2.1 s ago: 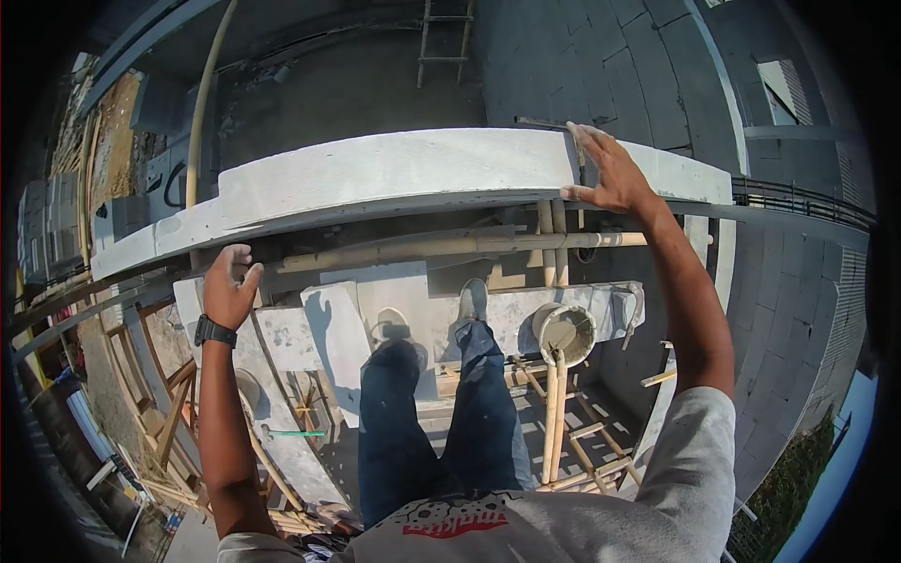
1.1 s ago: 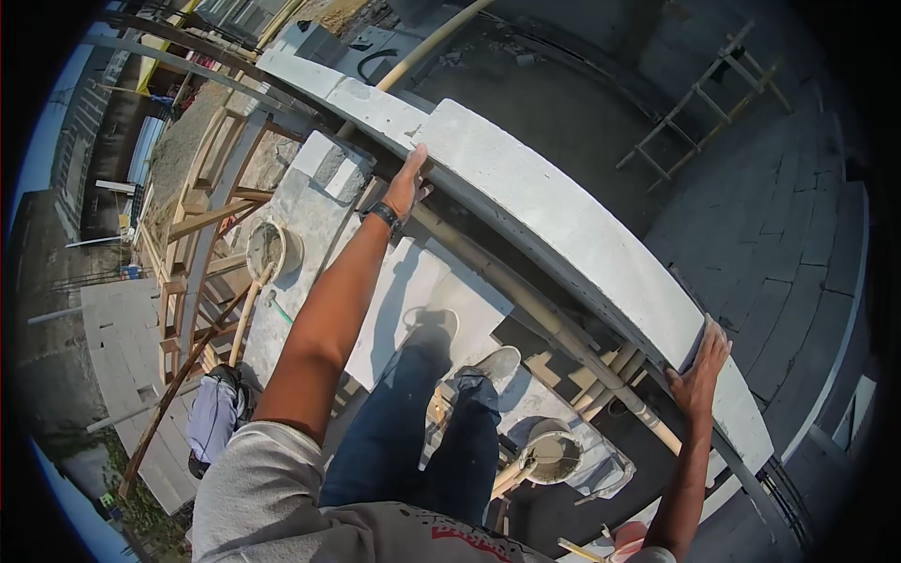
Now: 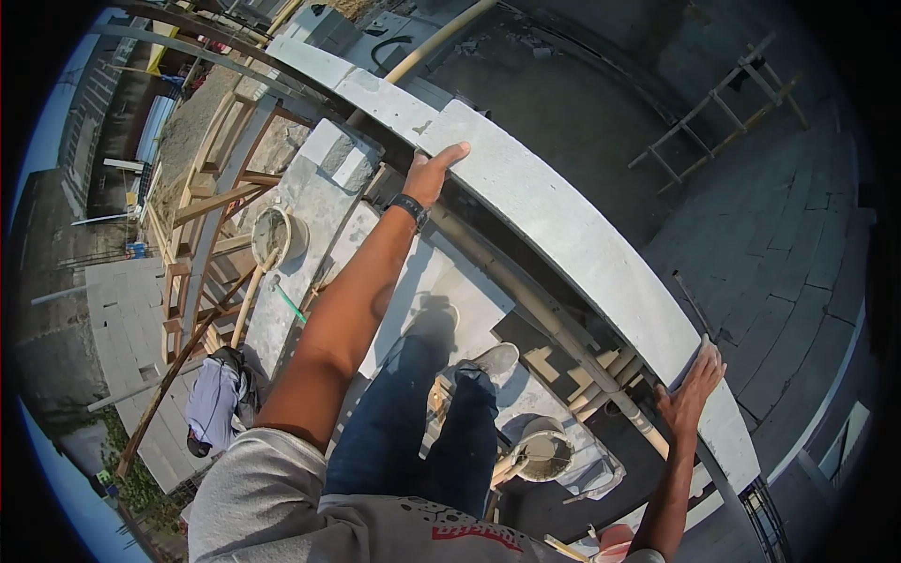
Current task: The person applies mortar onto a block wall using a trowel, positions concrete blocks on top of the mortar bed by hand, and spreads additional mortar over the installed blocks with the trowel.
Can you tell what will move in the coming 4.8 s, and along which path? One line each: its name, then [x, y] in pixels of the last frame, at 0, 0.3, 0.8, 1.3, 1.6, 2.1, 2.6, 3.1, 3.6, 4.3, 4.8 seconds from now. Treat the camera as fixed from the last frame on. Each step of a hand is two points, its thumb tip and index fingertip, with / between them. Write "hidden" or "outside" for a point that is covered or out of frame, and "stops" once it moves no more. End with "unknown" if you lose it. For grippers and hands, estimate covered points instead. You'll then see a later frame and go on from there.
large white concrete block: [580, 232] [580, 231] [591, 257] [596, 260] [595, 260] [587, 240] [579, 231] [566, 228] [554, 218] stops
right hand: [663, 389]/[707, 339] [664, 389]/[706, 338] [673, 381]/[710, 341] [693, 366]/[707, 342] [693, 365]/[708, 342] [691, 363]/[705, 341] [690, 361]/[704, 340] [617, 215]/[622, 178] [617, 175]/[602, 197] [519, 180]/[536, 199] [519, 166]/[532, 188]

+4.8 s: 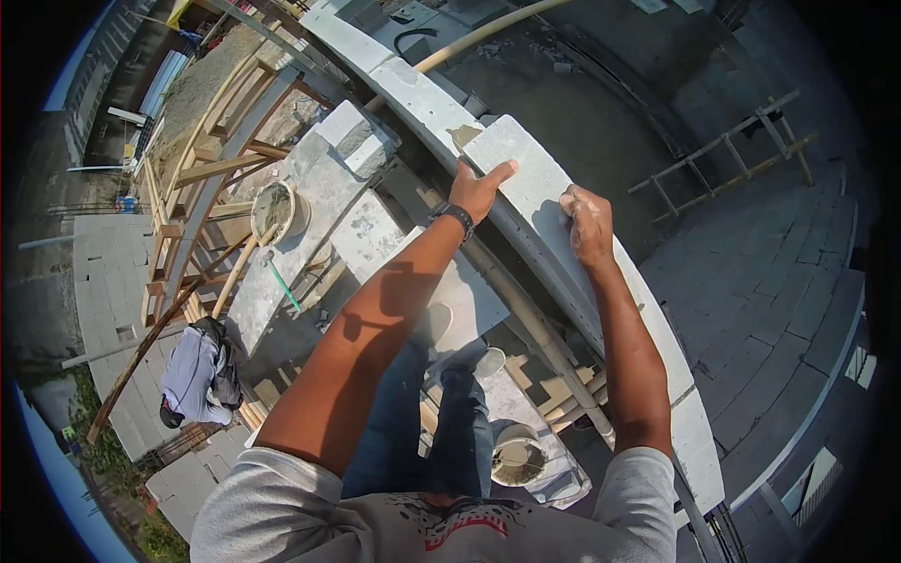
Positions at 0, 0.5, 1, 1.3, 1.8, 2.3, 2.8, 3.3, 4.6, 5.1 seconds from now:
large white concrete block: [587, 251] [585, 251] [591, 259] [598, 264] [582, 279] [583, 284] [582, 281] [587, 278] [599, 275] [599, 275]
white bucket of mortar: [517, 457] [517, 457] [517, 457] [517, 457] [517, 457] [517, 457] [517, 457] [517, 457] [516, 458] [520, 438]
left hand: [512, 166]/[486, 154] [513, 164]/[484, 155] [549, 189]/[496, 115] [569, 211]/[557, 150] [566, 208]/[552, 163] [570, 211]/[555, 160] [565, 225]/[551, 163] [571, 227]/[556, 160] [540, 341]/[562, 323] [398, 315]/[398, 290]
right hand: [568, 198]/[573, 219] [582, 215]/[585, 232] [586, 214]/[583, 224] [593, 213]/[585, 222] [663, 258]/[648, 264] [638, 277]/[633, 285] [683, 304]/[671, 310] [679, 318]/[667, 320] [525, 452]/[519, 447] [518, 466]/[524, 463]

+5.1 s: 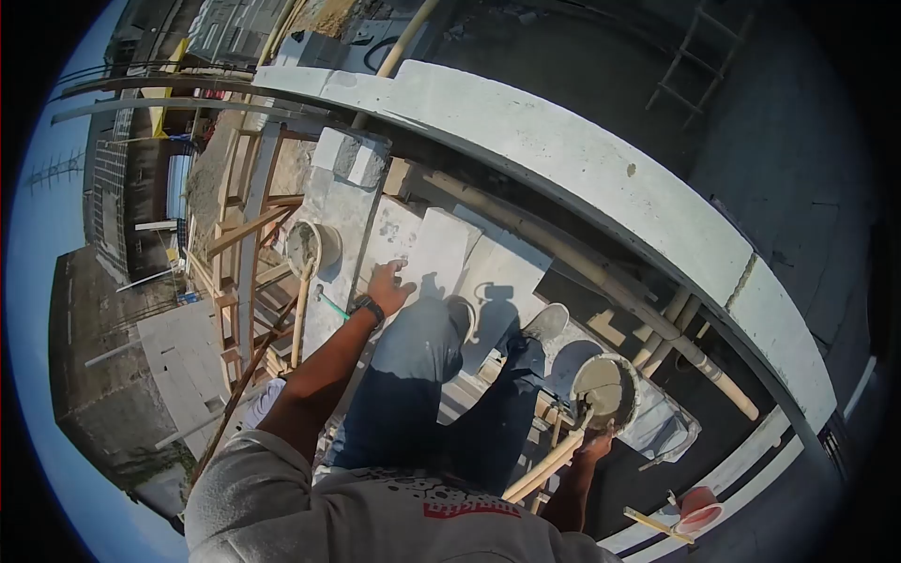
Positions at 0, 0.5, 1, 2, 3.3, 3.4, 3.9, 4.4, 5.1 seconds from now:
white bucket of mortar: [604, 391] [509, 288] [303, 196] [283, 137] [298, 148] stops
wooden-handled trowel: [591, 408] [496, 298] [289, 188] [288, 120] [287, 157] [285, 158] [280, 142] [348, 119] [337, 95]
left hand: [410, 288]/[404, 264] [339, 276]/[329, 260] [282, 217]/[288, 214] [269, 158]/[280, 162] [283, 177]/[287, 178] [282, 177]/[286, 179] [284, 177]/[287, 180] [280, 174]/[287, 187] [289, 184]/[292, 194]
right hand: [600, 423]/[608, 417] [493, 318]/[495, 341] [273, 193]/[275, 204] [261, 171]/[272, 165] [288, 159]/[299, 157] [286, 160]/[297, 157] [284, 156]/[295, 149] [347, 158]/[359, 138] [344, 131]/[346, 110]

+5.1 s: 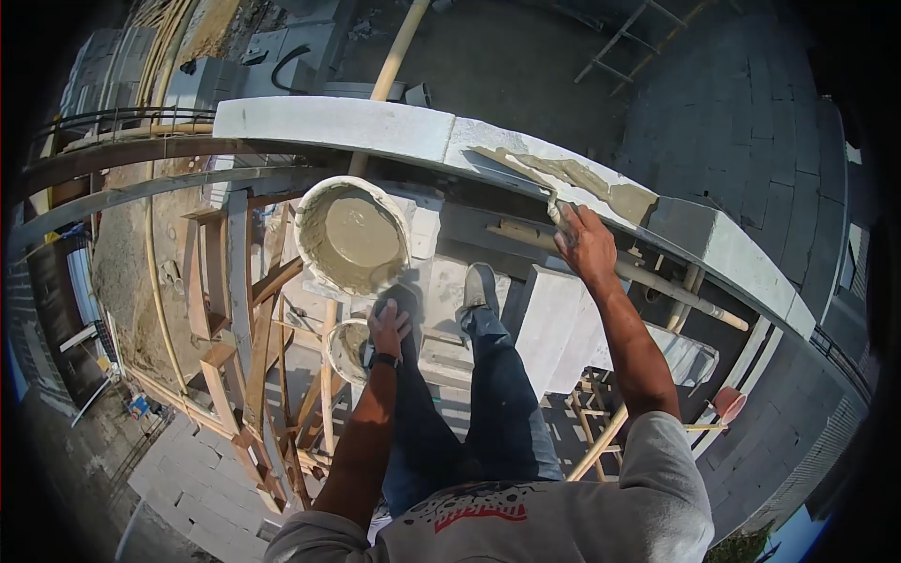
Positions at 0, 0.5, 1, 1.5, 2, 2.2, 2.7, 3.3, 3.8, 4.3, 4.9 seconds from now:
wooden-handled trowel: [527, 179] [363, 234] [349, 244] [468, 204] [489, 152] [479, 159] [484, 199] [615, 243] [514, 208] [616, 227] [623, 214]
left hand: [390, 304]/[370, 308] [365, 296]/[352, 290] [369, 296]/[346, 291] [365, 299]/[350, 298] [391, 319]/[364, 311] [390, 327]/[364, 316] [403, 332]/[376, 308] [416, 338]/[393, 310] [422, 342]/[400, 316] [423, 338]/[403, 313] [441, 336]/[426, 316]
right hand: [561, 241]/[565, 211] [381, 257]/[390, 243] [380, 272]/[391, 258] [521, 258]/[518, 231] [531, 212]/[532, 179] [515, 220]/[519, 189] [474, 244]/[483, 235] [612, 277]/[602, 276] [518, 248]/[515, 244] [601, 271]/[604, 266] [612, 250]/[605, 254]

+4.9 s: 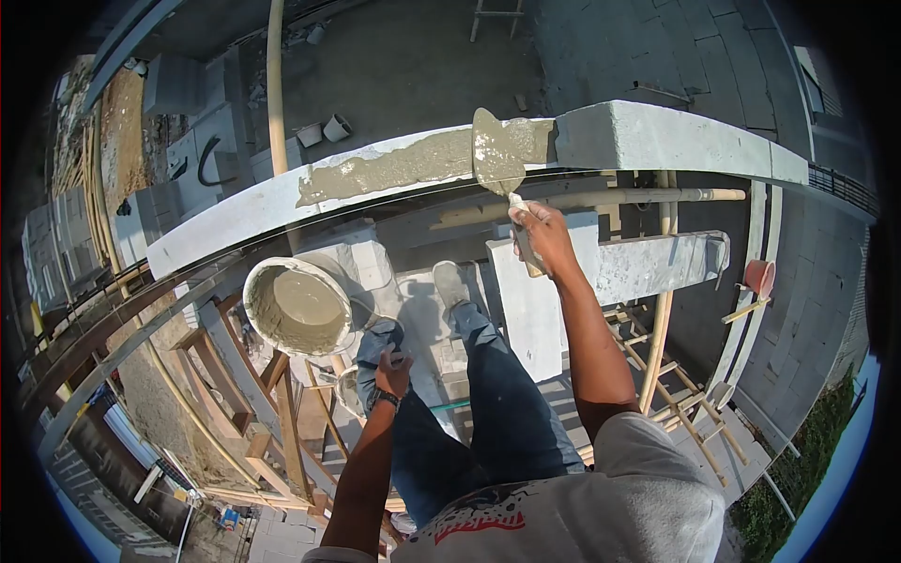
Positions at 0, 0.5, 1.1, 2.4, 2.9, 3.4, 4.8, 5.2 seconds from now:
wooden-handled trowel: [501, 166] [518, 171] [475, 125] [414, 171] [504, 183] [440, 196] [287, 233] [269, 217]
left hand: [411, 358]/[392, 344] [409, 360]/[393, 348] [399, 361]/[387, 352] [400, 376]/[381, 364] [399, 372]/[379, 361] [399, 372]/[380, 362] [354, 382]/[331, 369] [370, 388]/[343, 371]
right hand: [510, 210]/[508, 216] [537, 249]/[543, 215] [499, 171]/[503, 151] [452, 235]/[451, 203] [510, 237]/[515, 226] [467, 240]/[458, 244] [337, 266]/[328, 240] [322, 243]/[300, 220]

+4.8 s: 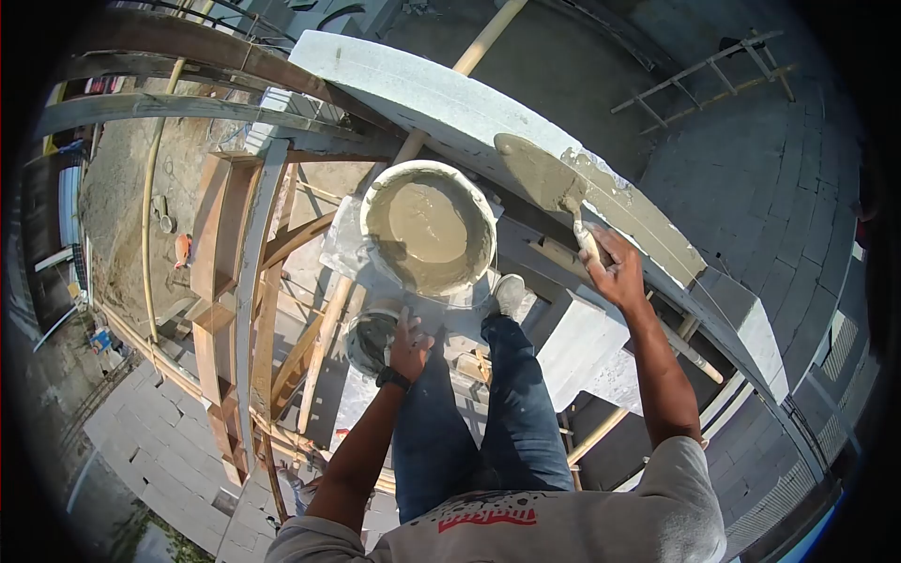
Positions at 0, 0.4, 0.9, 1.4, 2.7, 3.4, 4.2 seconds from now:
wooden-handled trowel: [552, 186] [552, 159] [509, 167] [555, 187] [507, 172] [536, 151] [520, 210]
left hand: [428, 339]/[404, 310] [452, 358]/[432, 324] [448, 343]/[433, 319] [453, 346]/[439, 322] [456, 356]/[441, 338] [450, 350]/[435, 331] [463, 364]/[450, 346]
right hand: [584, 257]/[588, 230] [578, 225]/[585, 195] [506, 221]/[496, 218] [543, 239]/[545, 235] [504, 222]/[495, 222] [534, 192]/[524, 200] [516, 264]/[515, 255]

